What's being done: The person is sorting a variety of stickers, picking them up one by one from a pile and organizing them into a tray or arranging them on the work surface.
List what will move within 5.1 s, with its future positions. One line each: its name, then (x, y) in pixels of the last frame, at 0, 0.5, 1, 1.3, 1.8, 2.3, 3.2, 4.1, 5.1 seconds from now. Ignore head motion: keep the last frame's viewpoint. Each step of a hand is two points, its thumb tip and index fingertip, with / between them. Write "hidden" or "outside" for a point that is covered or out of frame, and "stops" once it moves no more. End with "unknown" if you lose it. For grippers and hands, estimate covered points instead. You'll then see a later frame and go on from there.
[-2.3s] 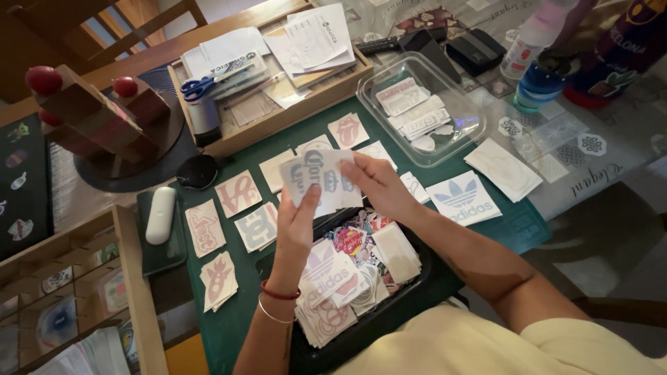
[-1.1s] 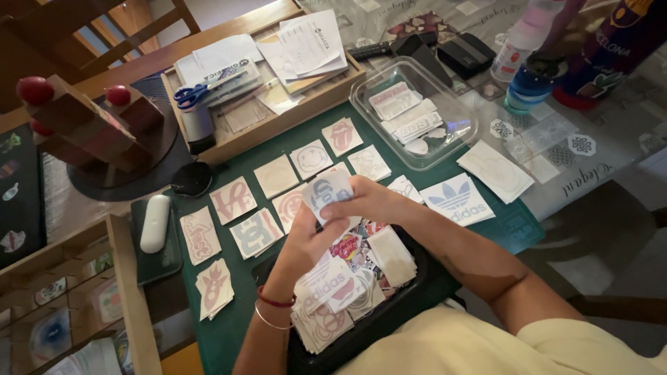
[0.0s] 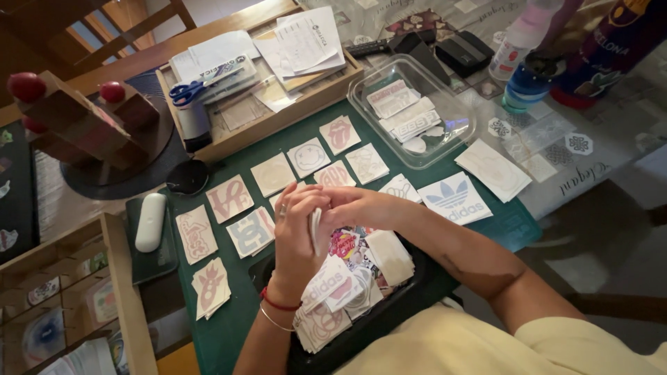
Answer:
stack of Corona logo stickers: (316, 227) (322, 222) (296, 222) (295, 214) (298, 214) (299, 216) (302, 218) (311, 186) (322, 199)
left hand: (336, 213)/(325, 199) (334, 207)/(322, 197) (312, 204)/(324, 194) (312, 200)/(333, 196) (321, 205)/(318, 191) (302, 201)/(319, 195) (285, 193)/(310, 205) (301, 192)/(301, 185) (321, 205)/(315, 244)
right hand: (320, 217)/(296, 204) (334, 234)/(301, 210) (320, 214)/(289, 189) (313, 219)/(319, 230) (313, 243)/(302, 193) (314, 227)/(309, 208) (313, 235)/(320, 240) (326, 186)/(320, 174) (327, 188)/(345, 196)

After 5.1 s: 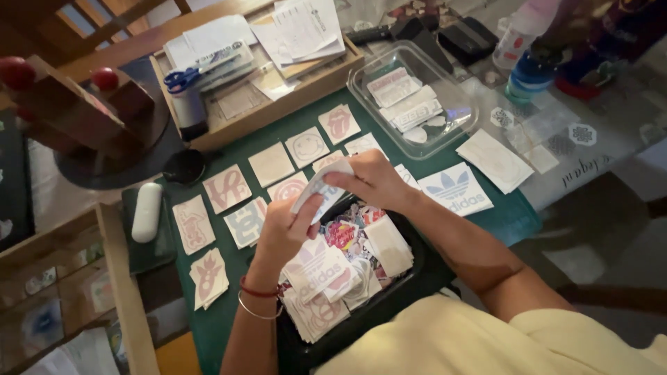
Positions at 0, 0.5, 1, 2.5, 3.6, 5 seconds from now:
stack of Corona logo stickers: (321, 189) (321, 188) (321, 190) (333, 196) (296, 112) (288, 119)
left hand: (320, 194)/(313, 234) (324, 204)/(319, 236) (320, 195)/(313, 238) (329, 209)/(323, 246) (213, 175)/(230, 161) (239, 167)/(249, 156)
right hand: (326, 177)/(344, 186) (325, 173)/(341, 185) (324, 173)/(339, 175) (338, 176)/(358, 190) (300, 102)/(306, 112) outside

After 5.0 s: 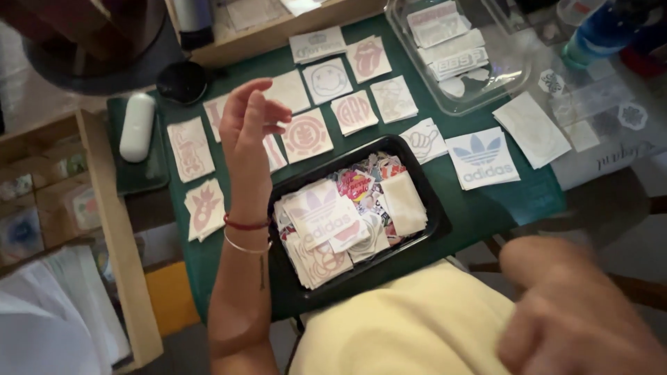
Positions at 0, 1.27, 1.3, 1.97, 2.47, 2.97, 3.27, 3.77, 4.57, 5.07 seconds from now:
stack of purple Adidas stickers: (320, 213) (320, 213) (320, 213) (316, 213) (321, 161) (317, 103) (344, 124) (345, 133) (347, 139) (341, 136)
left hand: (253, 94)/(266, 82) (246, 108)/(181, 83) (244, 105)/(180, 82) (255, 99)/(214, 65) (250, 94)/(236, 60) (311, 111)/(321, 105) (338, 125)/(321, 153) (347, 126)/(315, 159) (341, 138)/(307, 165) (336, 124)/(329, 149)
right hand: outside (477, 274)/(466, 207) (434, 242)/(425, 208) (334, 237)/(312, 195) (349, 154)/(333, 150) (335, 130)/(344, 78) (334, 115)/(349, 107) (351, 99)/(364, 123) (352, 106)/(364, 120) (337, 125)/(357, 136)

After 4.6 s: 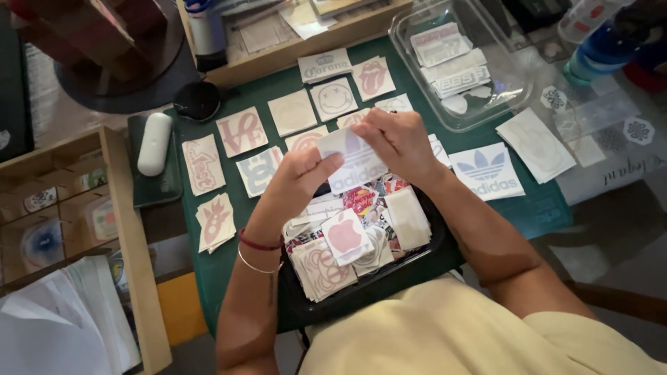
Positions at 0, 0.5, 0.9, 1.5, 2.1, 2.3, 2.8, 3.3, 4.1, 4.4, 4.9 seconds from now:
stack of purple Adidas stickers: (352, 157) (346, 154) (336, 153) (341, 159) (342, 167) (343, 166) (341, 184) (328, 169) (341, 149) (343, 137) (344, 132)
left hand: (346, 157)/(314, 182) (342, 144)/(335, 168) (325, 138)/(322, 161) (324, 130)/(310, 168) (341, 148)/(324, 165) (335, 140)/(328, 165) (345, 149)/(331, 165) (314, 130)/(302, 162) (332, 147)/(322, 174) (346, 162)/(340, 182) (360, 159)/(361, 192)
right hand: (357, 127)/(369, 139) (343, 144)/(362, 155) (336, 140)/(365, 160) (343, 145)/(370, 166) (343, 153)/(354, 159) (343, 152)/(357, 161) (338, 164)/(364, 173) (335, 160)/(359, 179) (341, 174)/(349, 194) (346, 166)/(363, 186) (349, 150)/(366, 169)

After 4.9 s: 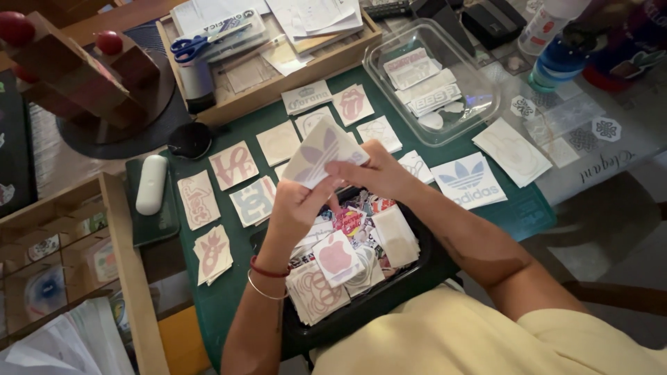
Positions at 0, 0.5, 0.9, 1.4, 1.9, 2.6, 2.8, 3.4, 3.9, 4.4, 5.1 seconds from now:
stack of purple Adidas stickers: (324, 156) (321, 160) (320, 161) (321, 158) (322, 157) (318, 161) (330, 170) (333, 172) (332, 175) (331, 181) (335, 183)
left hand: (341, 180)/(345, 211) (341, 181)/(334, 222) (340, 186)/(336, 220) (342, 182)/(339, 216) (336, 181)/(331, 214) (331, 166)/(322, 199) (339, 174)/(304, 212) (342, 176)/(305, 218) (329, 172)/(305, 214) (336, 167)/(313, 207) (336, 178)/(308, 214)
right hand: (331, 173)/(349, 189) (336, 159)/(358, 181) (336, 161)/(357, 182) (339, 152)/(360, 168) (343, 146)/(367, 165) (338, 152)/(358, 173) (330, 162)/(357, 172) (342, 150)/(367, 169) (336, 155)/(367, 168) (332, 162)/(363, 174) (341, 149)/(354, 159)

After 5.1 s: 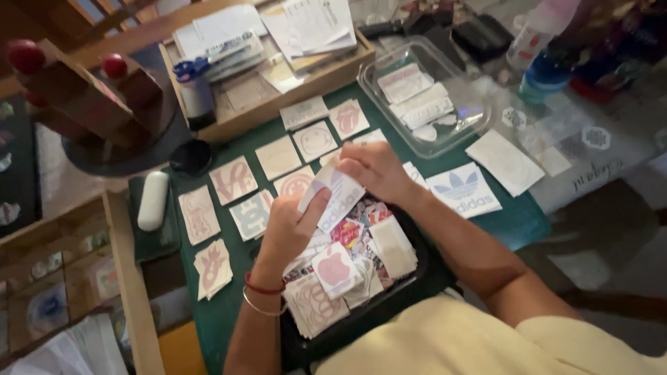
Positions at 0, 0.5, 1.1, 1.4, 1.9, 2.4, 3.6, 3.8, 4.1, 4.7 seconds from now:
stack of purple Adidas stickers: (331, 195) (336, 203) (330, 189) (330, 193) (329, 199) (328, 192) (331, 212) (330, 212) (332, 211) (329, 207)
left hand: (332, 190)/(305, 226) (335, 193)/(315, 229) (323, 180)/(327, 170) (325, 185)/(333, 173) (320, 187)/(313, 220) (323, 179)/(305, 214) (323, 185)/(301, 223) stops
right hand: (337, 162)/(350, 172) (330, 190)/(341, 194) (322, 173)/(323, 176) (323, 176)/(326, 182) (325, 176)/(338, 189) (329, 167)/(341, 184) (335, 186)/(324, 189) (334, 186)/(323, 189) (336, 186)/(324, 187) (325, 186)/(330, 195)

